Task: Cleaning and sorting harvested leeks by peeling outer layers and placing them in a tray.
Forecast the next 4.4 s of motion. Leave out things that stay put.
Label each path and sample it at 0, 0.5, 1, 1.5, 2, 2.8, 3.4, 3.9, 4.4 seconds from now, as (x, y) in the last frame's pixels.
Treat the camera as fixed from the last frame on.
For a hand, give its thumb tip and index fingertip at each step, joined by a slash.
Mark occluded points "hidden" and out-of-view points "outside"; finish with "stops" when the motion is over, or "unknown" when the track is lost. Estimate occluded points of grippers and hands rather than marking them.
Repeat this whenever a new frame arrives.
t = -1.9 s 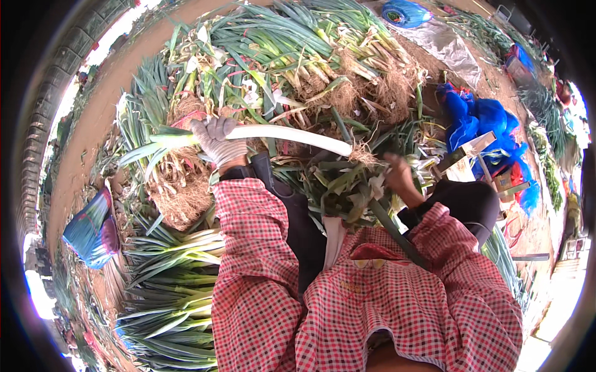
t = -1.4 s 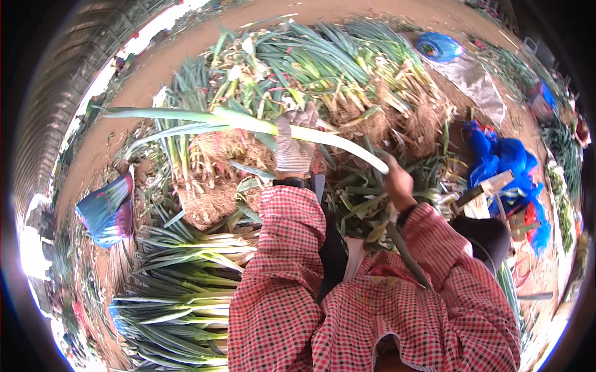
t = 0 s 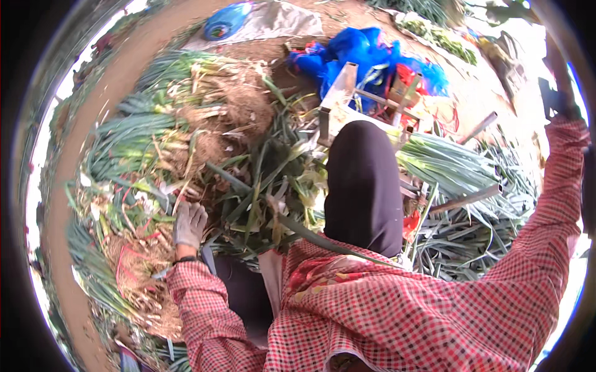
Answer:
peeled leek with long white stalk: (512, 11) (428, 106) (391, 125) (400, 141) (398, 137) (388, 144) (386, 147) (394, 152) (390, 142)
left hand: (179, 205)/(186, 203) (297, 149)/(299, 146) (376, 136)/(376, 119) (357, 130)/(347, 129) (356, 132)/(351, 124) (365, 154)/(357, 136) (362, 154)/(358, 137) (360, 155)/(353, 140) (369, 154)/(359, 140)

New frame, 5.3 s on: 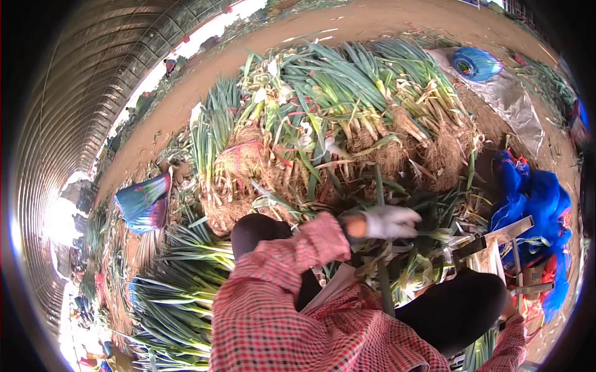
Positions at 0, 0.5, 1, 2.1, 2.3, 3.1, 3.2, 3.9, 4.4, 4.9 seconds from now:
leek with thick green leaves: hidden hidden hidden (385, 96) (385, 96) (357, 171) (337, 177) (306, 184) (304, 181) (242, 161)
left hand: (429, 233)/(434, 221) (288, 158)/(295, 160) (329, 198)/(338, 200) (327, 207)/(334, 201) (334, 224)/(342, 222) (308, 173)/(309, 167) (314, 171)/(312, 164) (310, 168)/(317, 164) (300, 172)/(303, 171) (233, 154)/(238, 148)
right hand: (499, 289)/(511, 273) (523, 213)/(524, 188) (442, 332)/(445, 320) (380, 136)/(387, 128) (390, 113)/(405, 106) (355, 182)/(356, 191) (341, 192)/(345, 197) (319, 188)/(317, 192) (319, 185)/(324, 186) (404, 251)/(411, 241)

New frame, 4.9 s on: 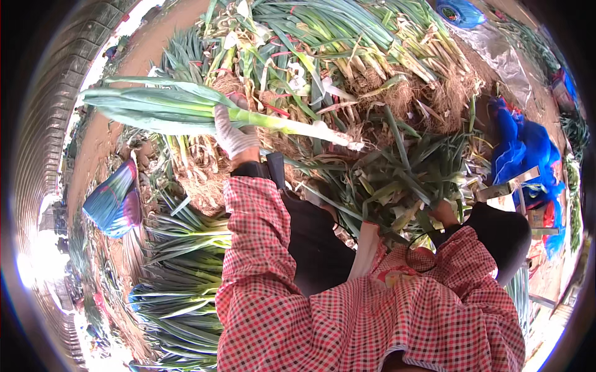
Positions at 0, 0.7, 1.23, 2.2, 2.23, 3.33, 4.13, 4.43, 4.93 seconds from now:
leek with thick green leaves: (233, 114) (318, 111) (242, 109) (289, 118) (289, 119) (277, 110) (232, 132) (304, 127) (266, 133)
left hand: (220, 107)/(222, 98) (322, 104)/(307, 90) (229, 93)/(219, 88) (283, 93)/(293, 96) (282, 94)/(291, 98) (268, 95)/(272, 93) (226, 115)/(208, 133) (298, 106)/(291, 107) (225, 117)/(259, 95)
right hand: (420, 195)/(424, 185) (350, 154)/(342, 143) (407, 204)/(402, 198) (316, 135)/(325, 130) (319, 135)/(324, 131) (319, 131)/(313, 121) (414, 197)/(408, 187) (330, 141)/(332, 115) (327, 179)/(332, 179)

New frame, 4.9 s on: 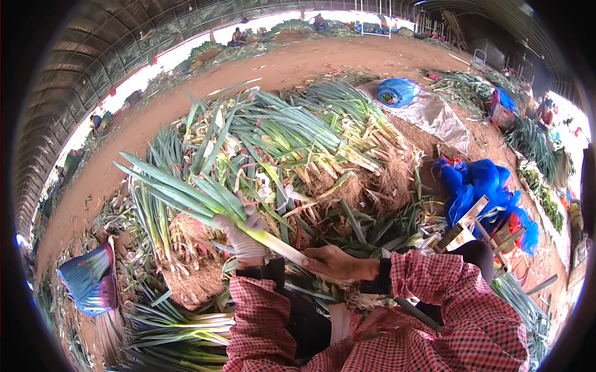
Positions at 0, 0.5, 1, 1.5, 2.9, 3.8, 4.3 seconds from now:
leek with thick green leaves: (250, 229) (248, 222) (222, 222) (243, 217) (228, 225) (216, 224) (226, 221)
left hand: (213, 216)/(239, 199) (220, 208)/(240, 205) (191, 211)/(206, 212) (215, 200)/(232, 205) (203, 208)/(212, 213) (188, 215)/(201, 223) (181, 223)/(207, 198)
right hand: (301, 265)/(304, 266) (324, 266)/(323, 259) (386, 325)/(376, 320) (308, 258)/(304, 248) (343, 267)/(332, 234) (398, 298)/(388, 295) (322, 249)/(324, 232)

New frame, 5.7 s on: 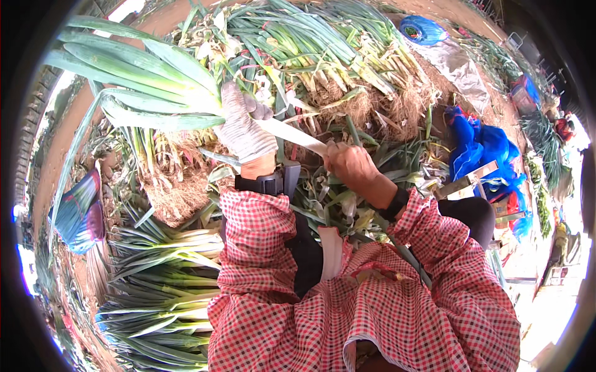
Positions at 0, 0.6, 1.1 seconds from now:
leek with thick green leaves: (237, 112) (218, 120) (212, 124)
left hand: (225, 86)/(230, 95) (188, 105)/(200, 111) (182, 107)/(197, 114)
right hand: (324, 160)/(330, 156) (327, 148)/(334, 132) (333, 132)/(337, 132)

